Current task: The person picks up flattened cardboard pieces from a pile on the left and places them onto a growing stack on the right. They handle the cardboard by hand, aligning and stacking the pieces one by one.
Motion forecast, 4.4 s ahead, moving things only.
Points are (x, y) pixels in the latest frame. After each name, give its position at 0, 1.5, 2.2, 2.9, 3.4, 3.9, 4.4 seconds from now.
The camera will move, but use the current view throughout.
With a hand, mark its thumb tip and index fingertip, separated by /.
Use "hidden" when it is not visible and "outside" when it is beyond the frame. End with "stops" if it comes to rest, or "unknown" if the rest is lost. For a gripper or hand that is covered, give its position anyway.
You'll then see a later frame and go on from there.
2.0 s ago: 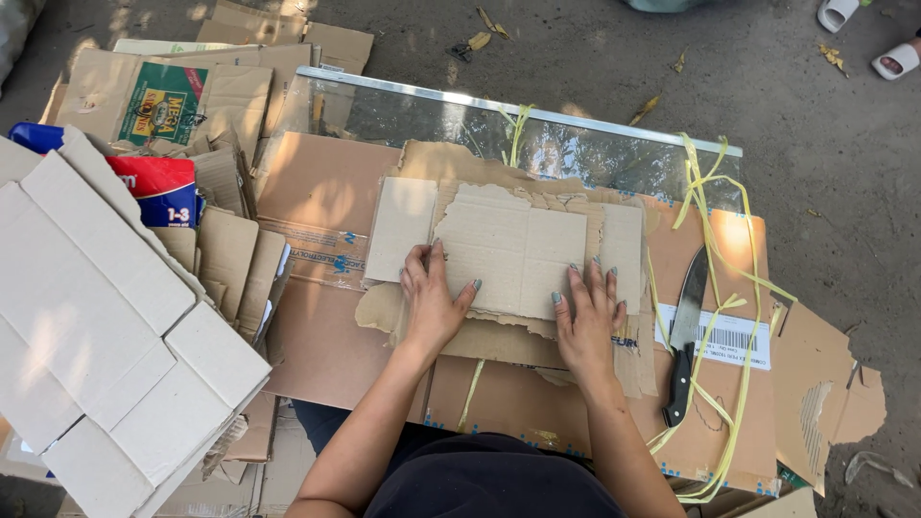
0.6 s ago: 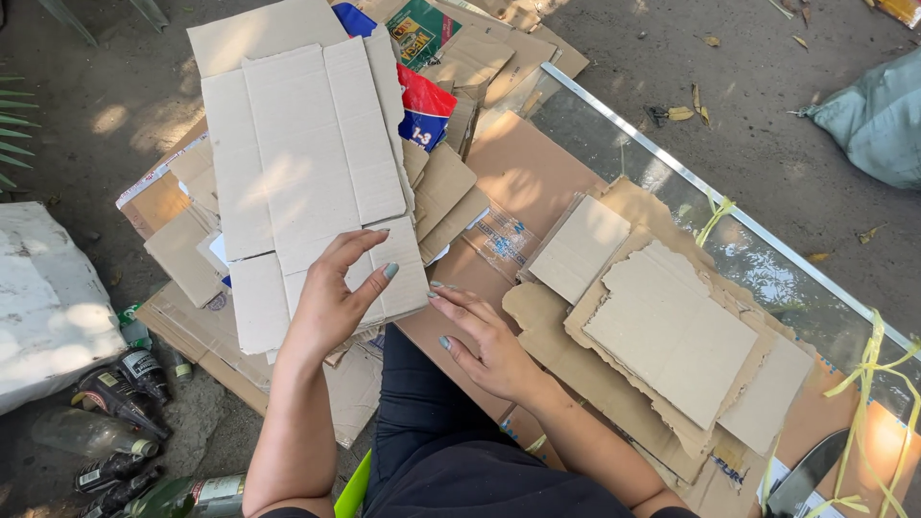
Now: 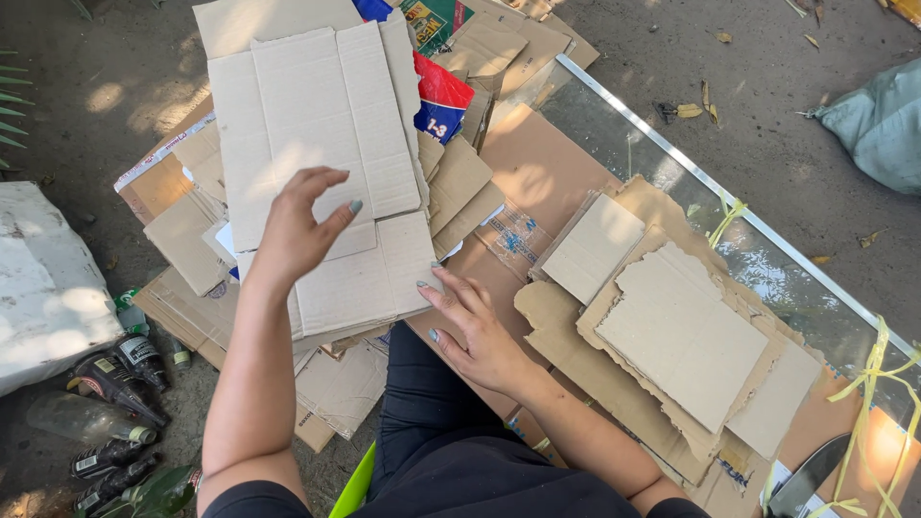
flattened pale cardboard box with flaps: (319, 180) (353, 195) (372, 205) (383, 205) (493, 199) (642, 267) (665, 317)
left hand: (352, 207)/(350, 176) (317, 37)/(299, 37) (302, 57)/(298, 60) (284, 64)/(287, 57) (414, 67)/(409, 26) (583, 156)/(566, 112) (596, 224)/(586, 183)
right hand: (435, 333)/(420, 289) (474, 305)/(484, 254) (453, 331)/(475, 267) (500, 310)/(528, 256) (652, 334)/(683, 291) (809, 403)/(837, 383) (824, 431)/(852, 419)

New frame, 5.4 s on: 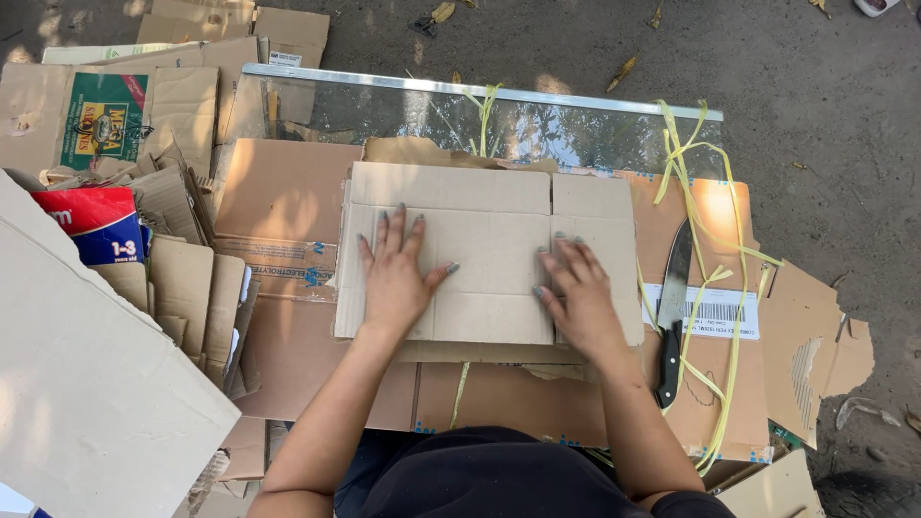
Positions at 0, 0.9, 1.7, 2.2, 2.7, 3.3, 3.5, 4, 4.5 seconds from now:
flattened pale cardboard box with flaps: (486, 255) (482, 254) (485, 258) (510, 257) stops
left hand: (450, 264)/(419, 221) (457, 271)/(424, 227) (457, 271)/(426, 229) (495, 355)/(502, 334) (525, 481)/(551, 459) (547, 499)/(571, 474) outside/(614, 513) outside outside
right hand: (543, 287)/(541, 253) (526, 291)/(526, 260) (530, 329)/(523, 299) (533, 389)/(519, 369) (613, 510)/(644, 495) outside/(662, 496) outside/(658, 515) outside outside

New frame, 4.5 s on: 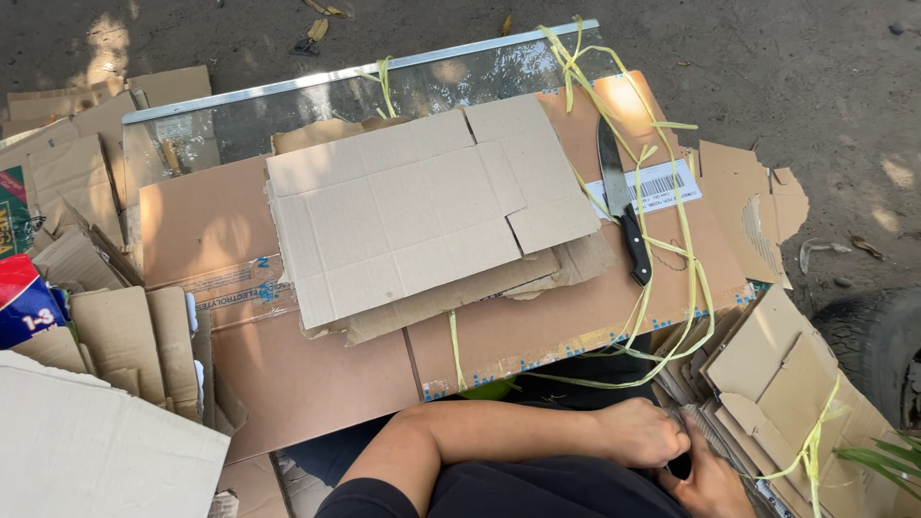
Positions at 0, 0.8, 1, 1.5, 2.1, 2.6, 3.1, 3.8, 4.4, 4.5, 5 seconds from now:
long cardboard sheet with torn edge: (98, 446) (98, 446) (98, 446) (98, 446) (98, 446) (98, 446) (98, 446) (98, 446) (98, 446) (98, 446) outside
left hand: (668, 453)/(660, 445) (660, 477)/(653, 472) (667, 487)/(642, 470) (657, 456)/(659, 444) (650, 459)/(654, 452) (607, 425)/(618, 413) (353, 423)/(357, 398) outside outside outside outside
right hand: (660, 474)/(692, 415) (668, 474)/(700, 414) (660, 476)/(695, 414) (660, 477)/(680, 413) (654, 480)/(671, 408) (666, 454)/(644, 390) (459, 388)/(416, 357) (235, 435)/(193, 397) (229, 493)/(195, 417) (218, 496)/(180, 430) (181, 441)/(171, 431)

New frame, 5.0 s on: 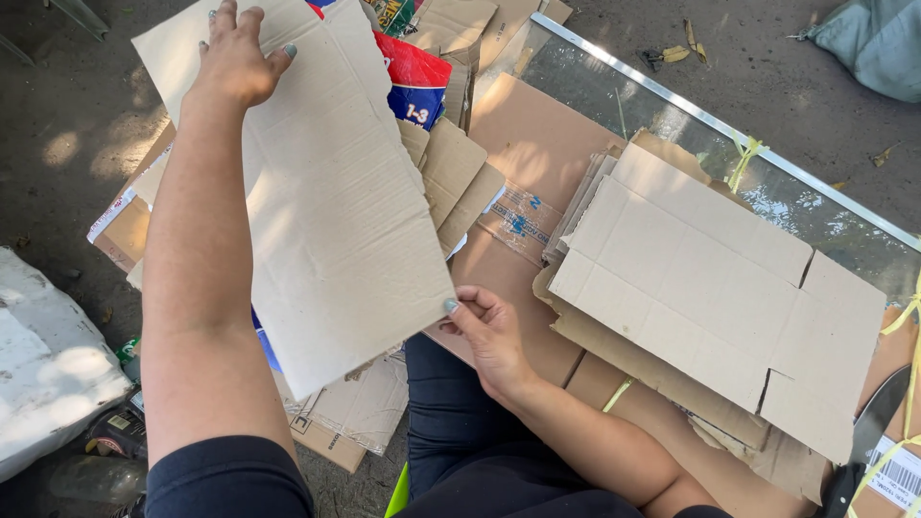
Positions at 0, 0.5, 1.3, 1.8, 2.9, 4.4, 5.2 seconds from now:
long cardboard sheet with torn edge: (317, 194) (353, 196) (352, 176) (493, 147) (757, 297) (721, 313) (721, 313)
torn brown cardboard with exposed corrugation: hidden (311, 270) (311, 270) (311, 270) (311, 270) (311, 270) (332, 219)
left hand: (282, 51)/(255, 12) (239, 62)/(194, 40) (156, 48)/(120, 27) outside/(281, 5) (610, 215)/(581, 165) (536, 248)/(528, 216) (318, 289)/(257, 276)
right hand: (452, 311)/(446, 296) (500, 329)/(543, 275) (508, 347)/(549, 277) (691, 346)/(746, 281) outside (678, 361)/(678, 322) (430, 239)/(419, 189)

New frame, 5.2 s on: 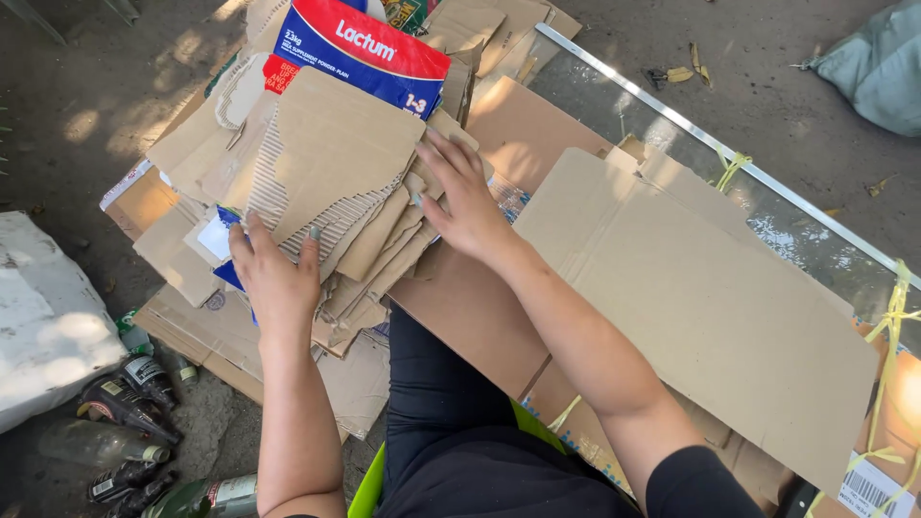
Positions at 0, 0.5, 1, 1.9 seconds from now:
torn brown cardboard with exposed corrugation: (334, 165) (325, 164) (341, 165) (721, 169)
left hand: (315, 237)/(258, 218) (327, 235)/(258, 218) (290, 228)/(225, 198) (545, 231)/(545, 176)
right hand: (425, 198)/(419, 148) (404, 169)/(413, 125) (454, 191)/(462, 153) (690, 285)/(727, 244)

